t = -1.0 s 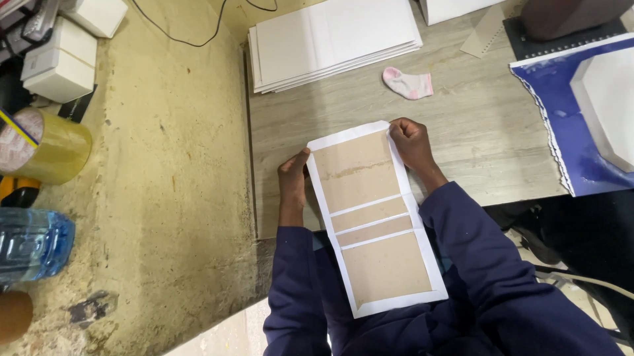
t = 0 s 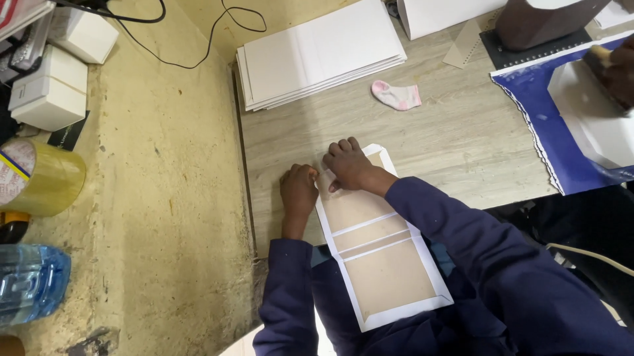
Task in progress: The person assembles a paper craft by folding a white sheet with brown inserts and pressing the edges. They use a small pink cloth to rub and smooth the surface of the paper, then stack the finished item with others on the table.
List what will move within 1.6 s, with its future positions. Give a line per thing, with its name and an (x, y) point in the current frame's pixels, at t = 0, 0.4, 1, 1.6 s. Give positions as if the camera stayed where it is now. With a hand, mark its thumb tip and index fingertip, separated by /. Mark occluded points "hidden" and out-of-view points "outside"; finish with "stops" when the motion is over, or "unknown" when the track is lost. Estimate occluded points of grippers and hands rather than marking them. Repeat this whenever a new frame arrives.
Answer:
left hand: (313, 182)/(315, 177) (330, 186)/(322, 172) (323, 189)/(326, 177) (324, 190)/(329, 177)
right hand: (330, 189)/(329, 162) (339, 187)/(337, 179) (607, 193)/(595, 186) (540, 209)/(533, 226)

